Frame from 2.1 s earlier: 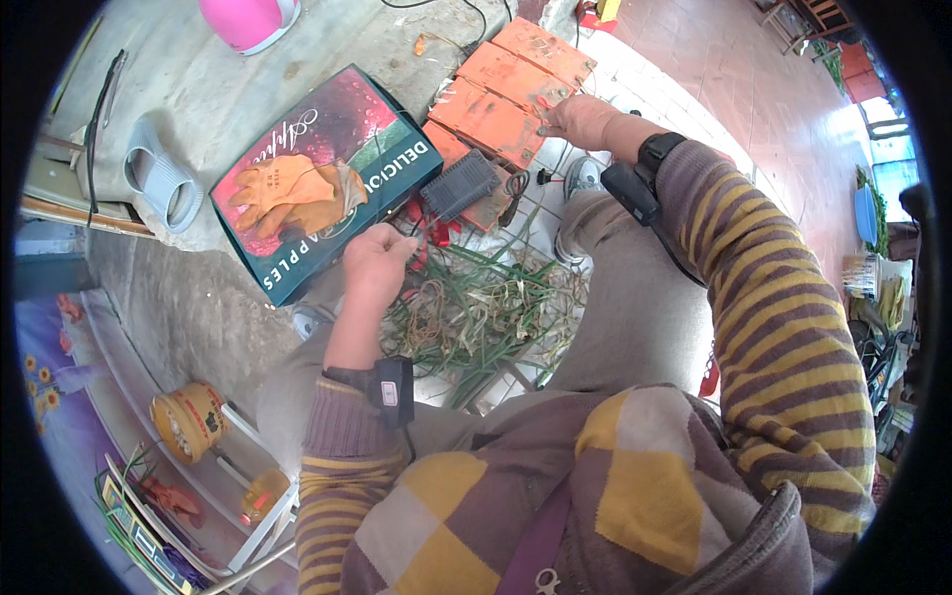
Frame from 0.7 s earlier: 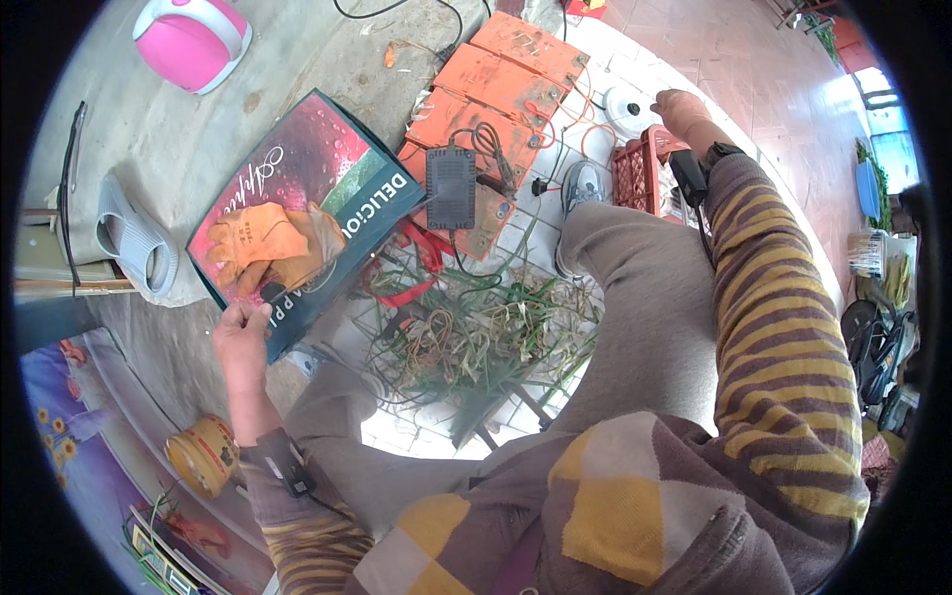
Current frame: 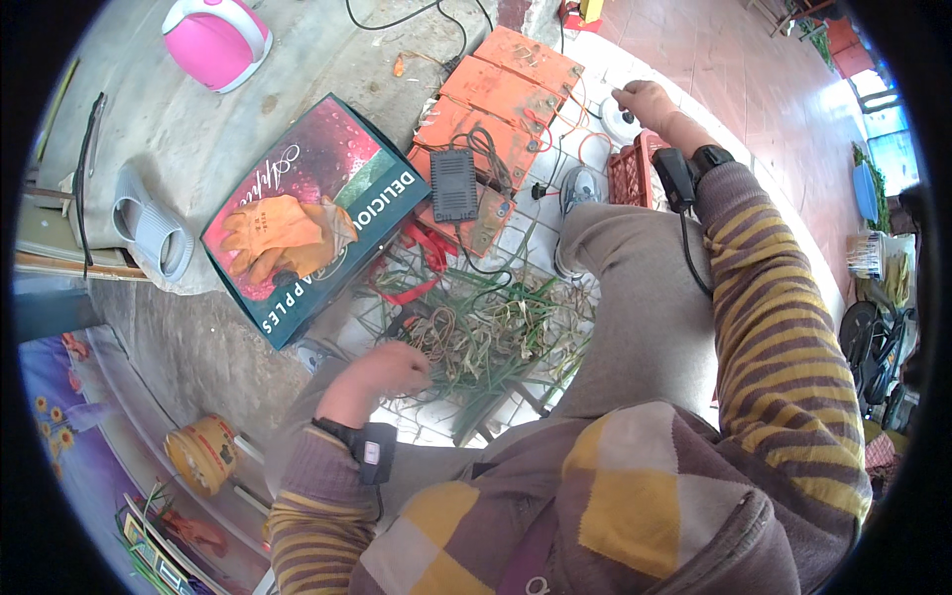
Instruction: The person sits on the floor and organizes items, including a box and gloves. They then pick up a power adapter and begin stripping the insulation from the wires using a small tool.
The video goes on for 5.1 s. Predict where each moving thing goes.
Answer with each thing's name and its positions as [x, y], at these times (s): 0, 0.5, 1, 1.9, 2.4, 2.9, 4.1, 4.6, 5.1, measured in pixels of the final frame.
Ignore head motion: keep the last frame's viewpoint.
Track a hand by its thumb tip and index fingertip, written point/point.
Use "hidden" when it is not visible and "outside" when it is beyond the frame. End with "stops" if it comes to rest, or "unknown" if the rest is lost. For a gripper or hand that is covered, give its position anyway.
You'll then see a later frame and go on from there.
thin black cable: [625, 107] [607, 21] [591, 58] [630, 61] [586, 93] [705, 42] [450, 272] [420, 264] [409, 246]
black power adapter: [454, 184] [454, 184] [454, 184] [454, 184] [470, 193] [517, 193] [431, 253] stops
left hand: [428, 385]/[423, 383] [464, 385]/[463, 375] [482, 262]/[451, 227] [563, 137]/[572, 138] [535, 62]/[550, 69] outside [416, 314]/[431, 308] [396, 308]/[408, 294] [366, 273]/[389, 287]
right hand: [611, 93]/[621, 109] outside/[624, 9] [696, 15]/[657, 82] [854, 72]/[838, 86] unknown

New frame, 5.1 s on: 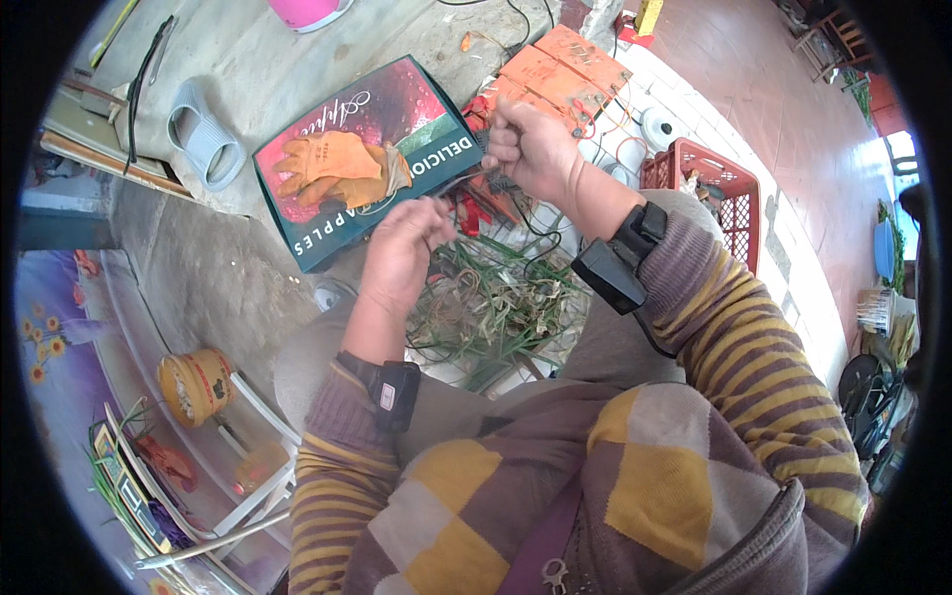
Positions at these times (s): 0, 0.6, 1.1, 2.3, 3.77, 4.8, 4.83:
thin black cable: [464, 178] [452, 181] [457, 183] [475, 152] [475, 174] [535, 138] [535, 138]
black power adapter: [501, 178] [501, 178] [501, 178] [513, 157] stops
left hand: [420, 196]/[438, 213] [386, 174]/[395, 199] [350, 186]/[358, 210] [233, 226]/[238, 235] [419, 187]/[410, 200] [544, 185]/[558, 187] [539, 187]/[553, 189]
right hand: [491, 106]/[496, 127] [470, 135]/[490, 149] [515, 111]/[533, 123] [676, 77]/[686, 84] [530, 161]/[535, 162] [530, 96]/[538, 109] [535, 93]/[542, 104]

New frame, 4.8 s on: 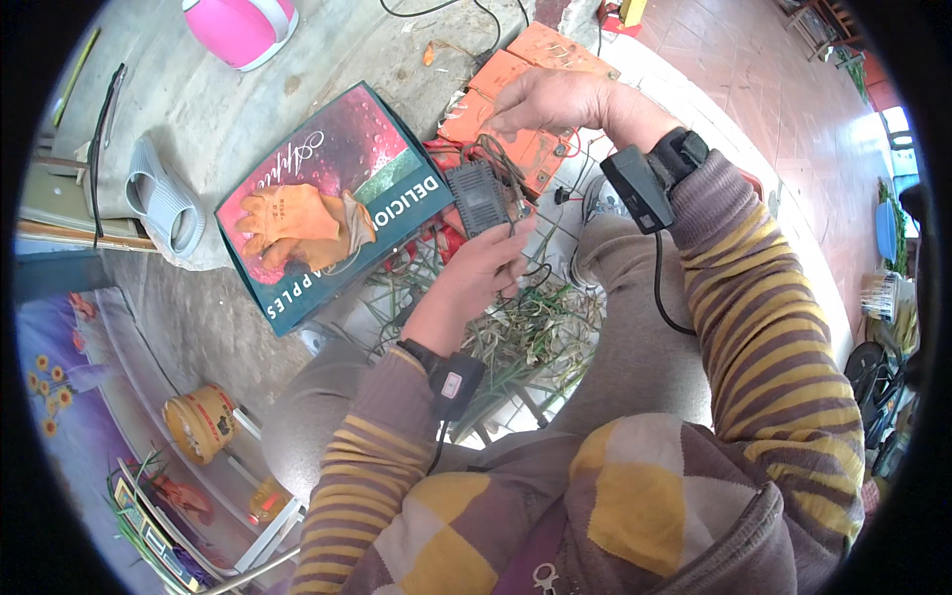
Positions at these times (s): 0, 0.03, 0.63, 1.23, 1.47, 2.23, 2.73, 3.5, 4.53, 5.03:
thin black cable: [506, 178] [507, 178] [451, 180] [394, 158] [410, 144] [448, 178] [447, 180] [529, 161] [557, 166] [596, 175]
black power adapter: [478, 198] [478, 198] [478, 198] [479, 203] [481, 201] [475, 171] stops
left hand: [520, 233]/[537, 230] [513, 236]/[531, 233] [361, 248]/[366, 257] [286, 184]/[301, 200] [276, 175]/[293, 209] [334, 201]/[345, 204] [329, 208]/[344, 207] [373, 226]/[386, 227] [324, 208]/[386, 204] [393, 226]/[407, 238]
right hand: [497, 130]/[508, 143] [502, 124]/[512, 134] [536, 121]/[550, 128] [447, 46]/[458, 65] outside/[488, 17] [518, 62]/[531, 67] [516, 65]/[530, 69] [512, 123]/[536, 138] unknown

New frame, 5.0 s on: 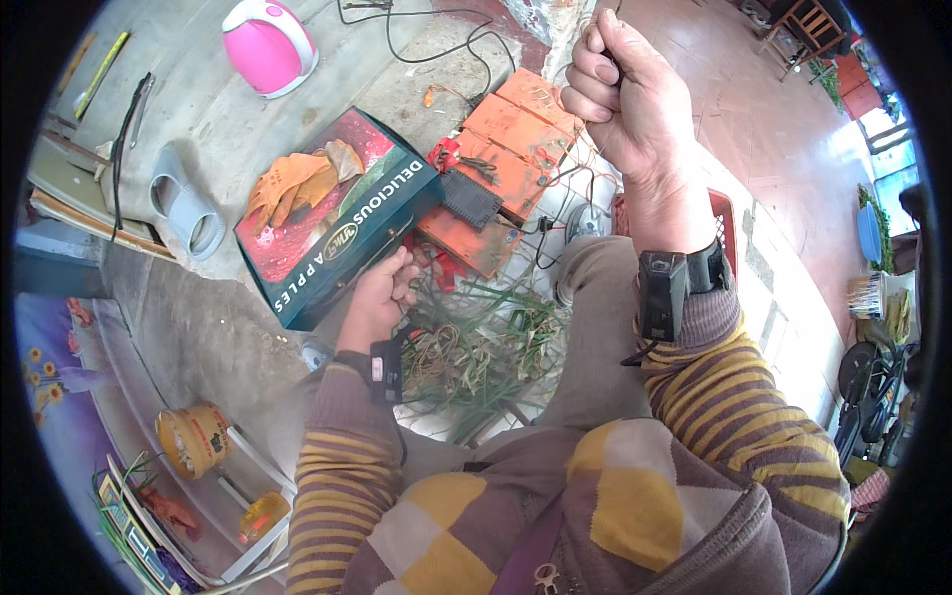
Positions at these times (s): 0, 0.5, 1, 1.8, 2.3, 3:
thin black cable: [558, 171] [473, 269] [378, 251] [438, 227] [435, 238] [433, 244]
left hand: [398, 242]/[409, 255] [501, 264]/[501, 261] [470, 245]/[484, 246] [396, 265]/[396, 270] [392, 276]/[389, 281] [342, 305]/[340, 309]
right hand: [607, 15]/[596, 44] [467, 104]/[457, 147] [400, 172]/[401, 203] [496, 118]/[501, 134] [489, 137]/[495, 153] [552, 130]/[560, 140]

